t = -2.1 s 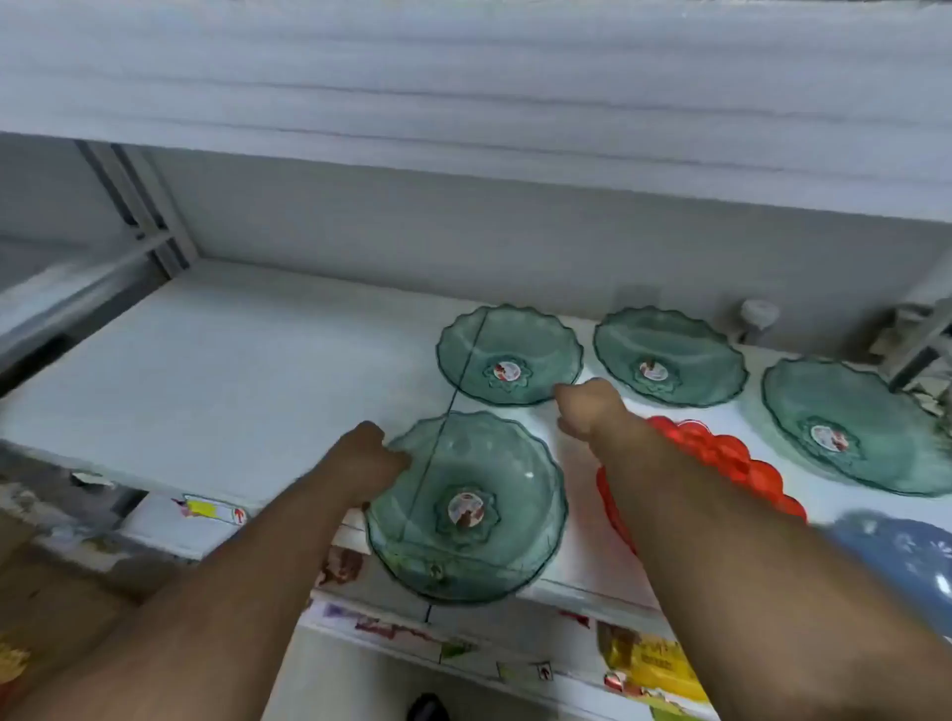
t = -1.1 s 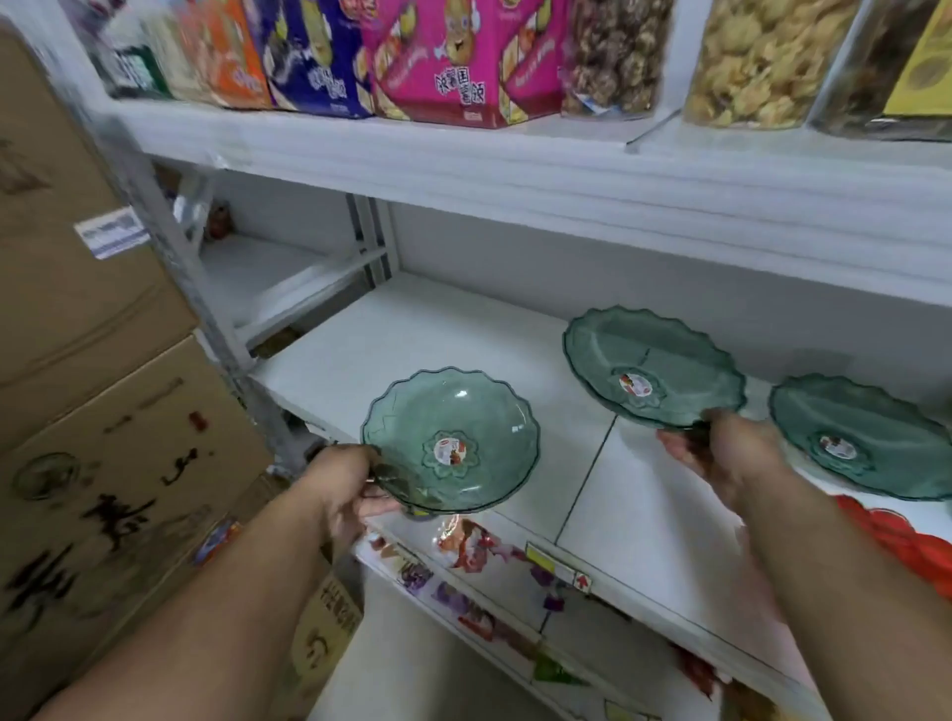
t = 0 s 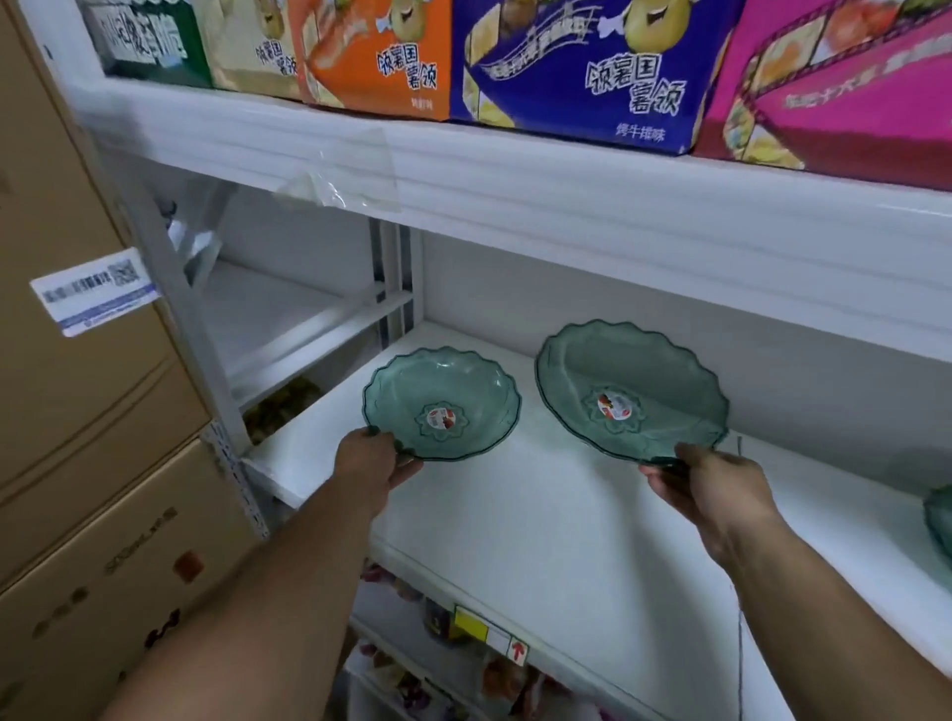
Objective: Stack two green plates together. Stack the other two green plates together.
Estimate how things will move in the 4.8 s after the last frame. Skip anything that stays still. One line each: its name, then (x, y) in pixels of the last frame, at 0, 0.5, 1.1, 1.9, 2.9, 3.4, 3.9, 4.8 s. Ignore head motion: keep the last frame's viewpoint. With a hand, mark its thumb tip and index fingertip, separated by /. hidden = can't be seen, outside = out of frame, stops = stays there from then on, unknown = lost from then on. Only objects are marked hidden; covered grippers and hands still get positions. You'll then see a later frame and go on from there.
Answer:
green scalloped plate: (442, 404) (443, 375) (438, 373) (448, 361) stops
green scalloped plate: (631, 392) (563, 364) (488, 355) (449, 357) stops
green scalloped plate: (942, 520) (942, 520) (942, 520) (942, 520) (942, 520) (942, 520) (942, 520) (925, 541)
left hand: (395, 441)/(404, 431) (403, 392)/(408, 384) (408, 381)/(400, 381) (445, 424)/(427, 395) (880, 697)/(838, 596) outside outside outside
right hand: (679, 453)/(662, 455) (591, 406)/(579, 406) (512, 378)/(503, 385) (513, 420)/(533, 406) outside outside outside outside

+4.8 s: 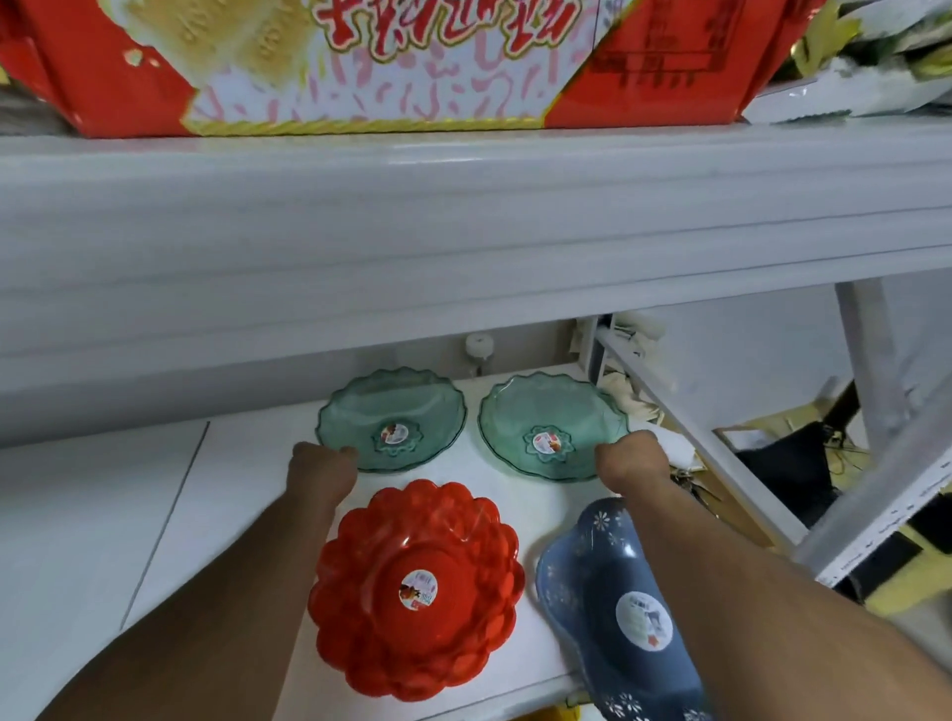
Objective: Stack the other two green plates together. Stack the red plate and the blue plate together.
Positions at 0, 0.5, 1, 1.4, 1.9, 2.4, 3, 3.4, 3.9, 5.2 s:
green scalloped plate: (391, 421) (346, 433) (287, 449) (79, 618) outside outside outside outside outside outside
green scalloped plate: (552, 427) (531, 425) (505, 424) (413, 483) (230, 537) (171, 511) (147, 453) (78, 452) outside outside

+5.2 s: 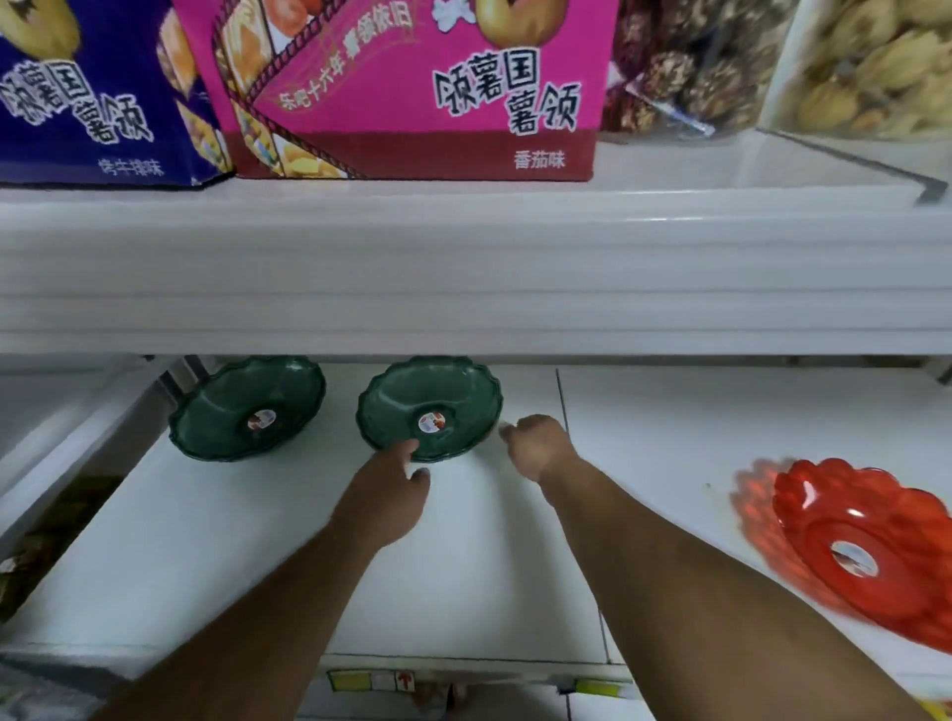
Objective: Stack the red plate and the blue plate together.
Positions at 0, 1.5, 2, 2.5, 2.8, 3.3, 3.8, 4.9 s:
red flower-shaped plate: (866, 546) (866, 546) (866, 546) (869, 547) (861, 549) (742, 642) outside (173, 617)
blue floral plate: outside outside outside outside outside (909, 580) (712, 596) (456, 554)
left hand: (424, 466)/(415, 435) outside outside (947, 625)/outside (939, 647)/(941, 638) outside outside outside
right hand: (504, 427)/(508, 447) outside outside outside outside outside outside (536, 607)/(521, 635)

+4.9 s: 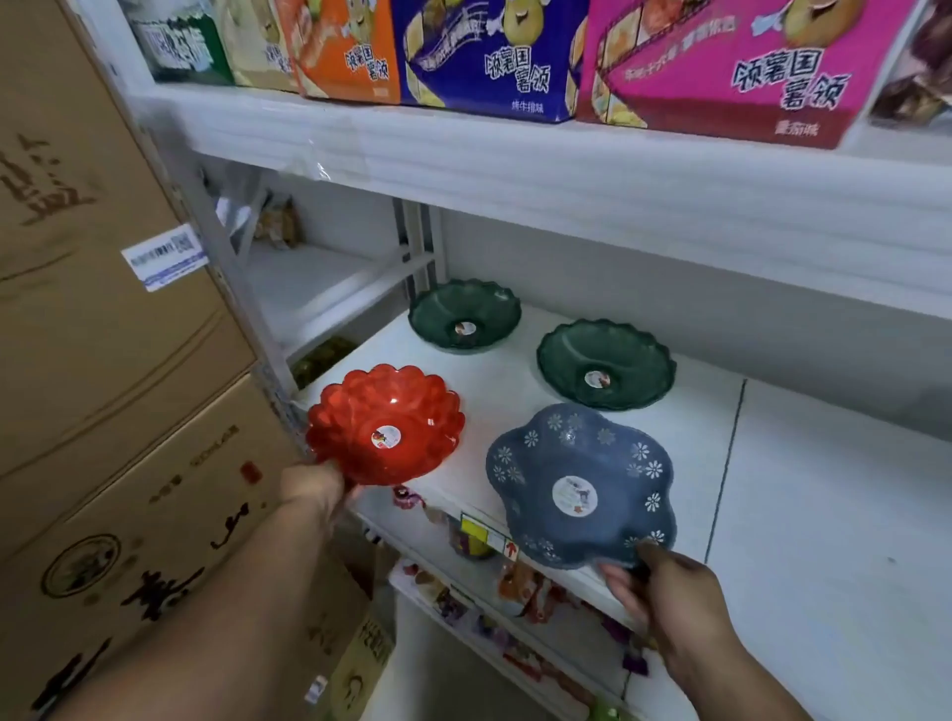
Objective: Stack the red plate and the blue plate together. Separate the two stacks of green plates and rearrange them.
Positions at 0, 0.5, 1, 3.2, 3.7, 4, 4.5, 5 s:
green scalloped plate: (464, 318) (464, 318) (464, 318) (461, 317) (506, 336) (540, 350) (618, 383) (837, 487)
green scalloped plate: (464, 315) (464, 315) (464, 315) (462, 314) (507, 333) (541, 347) (619, 380) (839, 481)
green scalloped plate: (605, 367) (605, 367) (605, 367) (603, 368) (659, 374) (758, 427) outside outside
green scalloped plate: (605, 364) (605, 364) (605, 364) (604, 365) (660, 370) (760, 422) outside outside
red flower-shaped plate: (385, 425) (392, 406) (398, 401) (414, 400) stops
blue floral plate: (580, 486) (549, 475) (544, 475) stops
left hand: (343, 464)/(344, 466) (347, 436)/(347, 432) (358, 431)/(366, 433) (428, 329)/(428, 331) unknown
right hand: (640, 542)/(618, 556) (583, 522)/(564, 542) (577, 525)/(559, 537) (631, 402)/(621, 405) (702, 415)/(688, 421) (823, 490)/(804, 495) outside outside

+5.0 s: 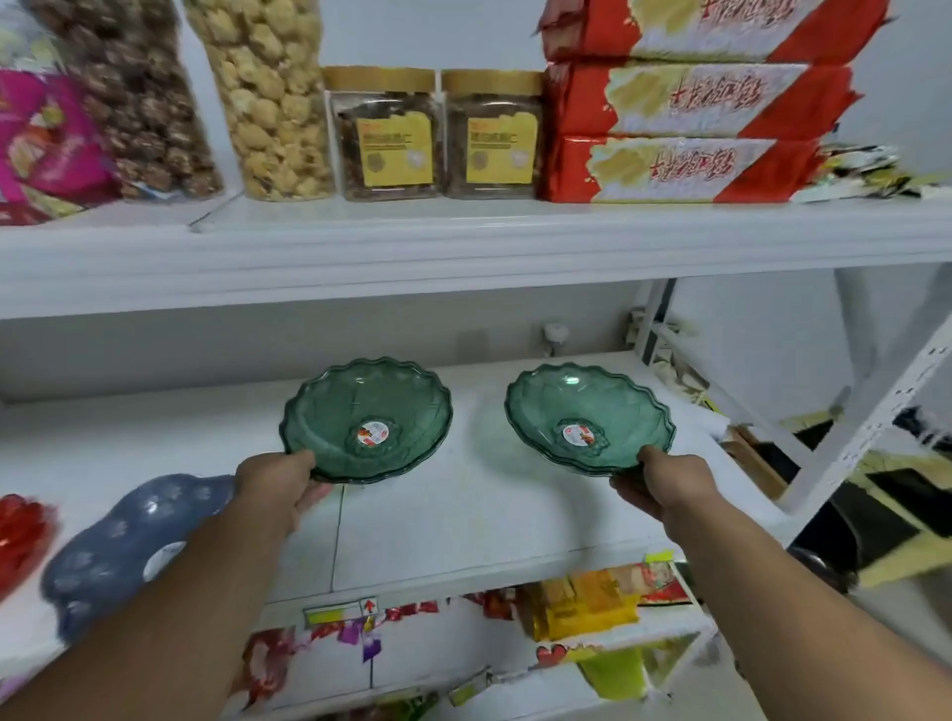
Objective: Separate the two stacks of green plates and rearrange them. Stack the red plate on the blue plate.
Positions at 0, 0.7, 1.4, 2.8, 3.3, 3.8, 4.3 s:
green scalloped plate: (367, 424) (478, 412) (485, 400) (485, 389) stops
green scalloped plate: (367, 419) (477, 408) (483, 397) (484, 386) stops
green scalloped plate: (589, 422) (652, 405) (624, 390) (599, 379) stops
green scalloped plate: (589, 418) (652, 403) (624, 387) (599, 377) stops
left hand: (317, 465)/(318, 464) (451, 439)/(451, 439) (467, 428)/(469, 428) (454, 465)/(425, 436) (367, 627)/(317, 595) outside outside
right hand: (642, 457)/(633, 470) (703, 430)/(695, 437) (666, 406)/(660, 411) (565, 446)/(565, 416) (478, 562)/(463, 508) (305, 675)/(309, 593) (176, 650)/(206, 581)

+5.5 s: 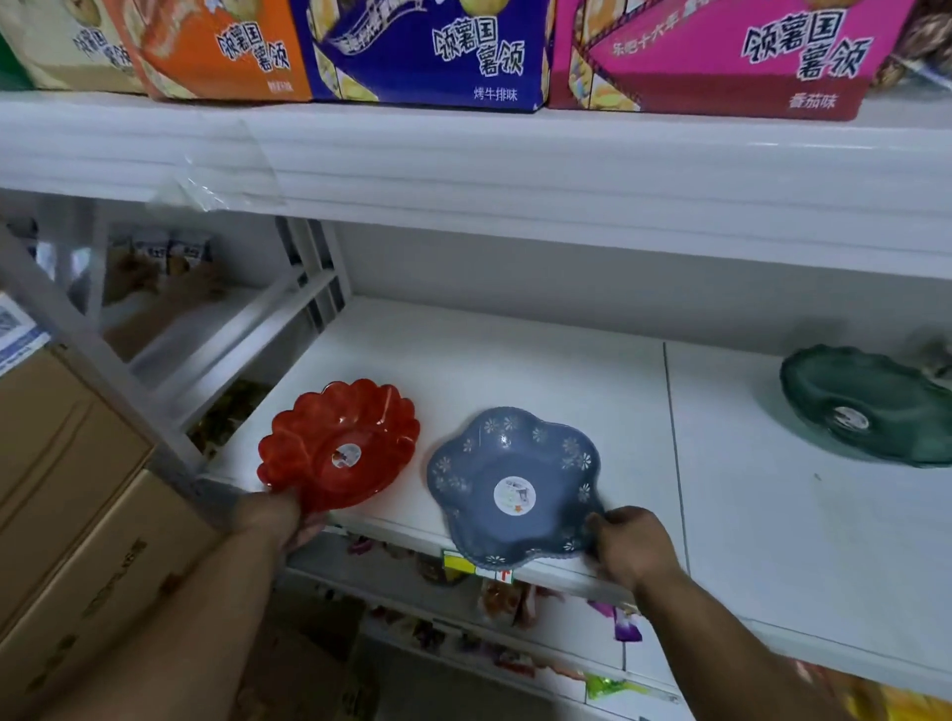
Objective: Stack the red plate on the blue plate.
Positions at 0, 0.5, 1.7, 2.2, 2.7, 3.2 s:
red flower-shaped plate: (339, 444) (414, 416) (520, 481) (704, 512) (909, 585) (937, 586)
blue floral plate: (515, 486) (516, 489) (522, 491) (728, 530) outside outside
left hand: (303, 489)/(310, 499) (357, 454)/(365, 450) (446, 457)/(465, 452) (644, 486)/(671, 483) (870, 569)/(887, 560) (903, 561)/(919, 557)
right hand: (591, 521)/(591, 545) (603, 521)/(587, 537) (619, 517)/(591, 522) (884, 585)/(877, 610) outside outside

